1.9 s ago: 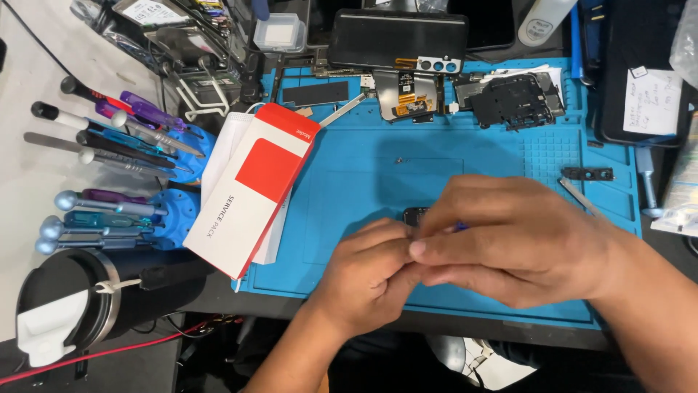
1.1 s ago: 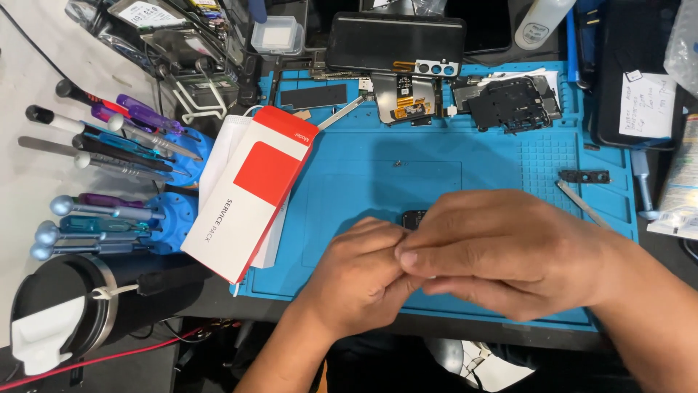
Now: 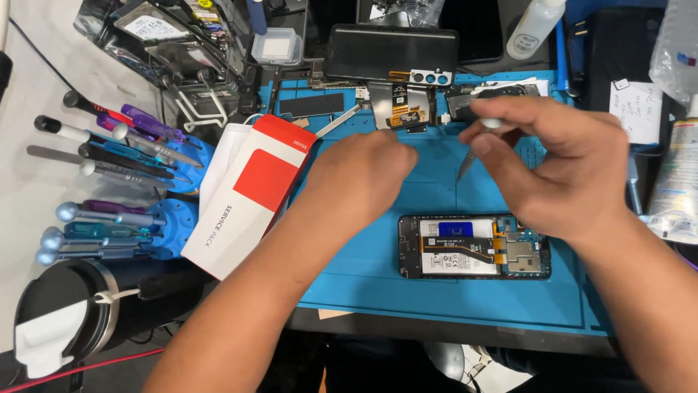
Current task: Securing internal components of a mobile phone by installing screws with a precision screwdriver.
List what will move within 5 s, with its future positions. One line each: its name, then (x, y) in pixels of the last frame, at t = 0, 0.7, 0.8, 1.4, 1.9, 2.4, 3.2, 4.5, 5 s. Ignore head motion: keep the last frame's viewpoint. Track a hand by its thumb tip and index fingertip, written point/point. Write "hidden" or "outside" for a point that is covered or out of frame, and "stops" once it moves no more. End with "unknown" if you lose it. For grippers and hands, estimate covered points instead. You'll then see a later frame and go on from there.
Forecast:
silver precision screwdriver: (476, 148) (469, 141) (478, 139) (428, 221) (427, 225) hidden hidden hidden (393, 290)
tiny screw: hidden hidden (398, 204) (393, 230) (392, 234) hidden hidden hidden hidden
left hand: (373, 172)/(380, 182) (396, 203)/(391, 201) (391, 211)/(390, 217) (387, 239)/(369, 213) (386, 240)/(367, 219) (385, 283)/(387, 236) (384, 293)/(391, 268) (420, 299)/(409, 281) (408, 303)/(403, 277)
right hand: (475, 134)/(474, 108) (463, 149)/(476, 98) (468, 146)/(499, 88) (440, 237)/(460, 194) (442, 243)/(453, 207) (418, 276)/(396, 254) (408, 299)/(375, 277) (412, 286)/(396, 284) (422, 286)/(385, 301)

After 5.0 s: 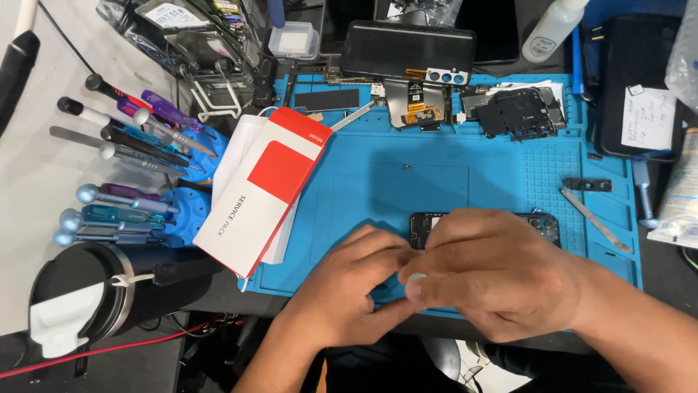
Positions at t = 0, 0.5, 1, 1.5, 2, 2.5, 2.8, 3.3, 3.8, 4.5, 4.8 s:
silver precision screwdriver: (416, 281) (417, 274) (656, 75) (536, 139) (665, 150) (543, 216) (627, 177) (630, 232) (599, 244) (620, 236) (616, 236)
black motherboard cover plate: (516, 114) (516, 114) (516, 114) (511, 111) (558, 163) (495, 251) (550, 219) (567, 244) (557, 255) (574, 224) (571, 223)
left hand: (424, 296)/(418, 271) (422, 288)/(415, 273) (437, 297)/(436, 236) (449, 262)/(466, 236) (414, 270)/(439, 228) (439, 284)/(465, 203) (437, 244)/(459, 225) (406, 228)/(419, 208) (428, 240)/(413, 210) (464, 245)/(425, 208) (464, 242)/(425, 208)
right hand: (444, 278)/(407, 290) (442, 283)/(413, 286) (653, 94)/(661, 36) (548, 142)/(537, 120) (600, 156)/(604, 124) (515, 229)/(506, 222) (581, 188)/(568, 179) (590, 255)/(593, 215) (563, 302)/(585, 218) (583, 273)/(591, 210) (581, 268)/(584, 212)

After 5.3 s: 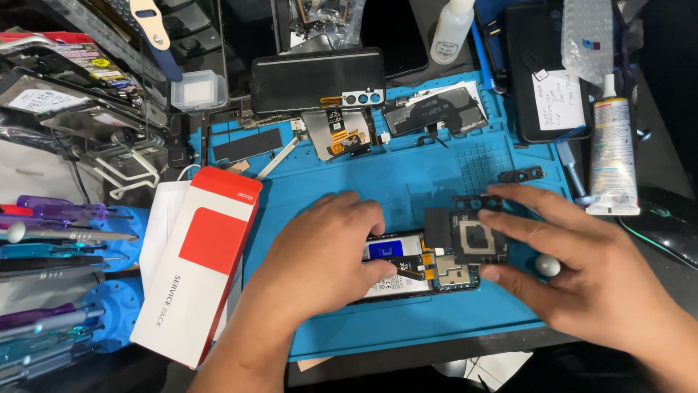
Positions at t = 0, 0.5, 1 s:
silver precision screwdriver: (548, 265) (510, 291) (517, 287)
black motherboard cover plate: (472, 234) (445, 260) (446, 262)
right hand: (493, 274)/(481, 218) (470, 303)/(457, 219) (471, 301)/(453, 230)

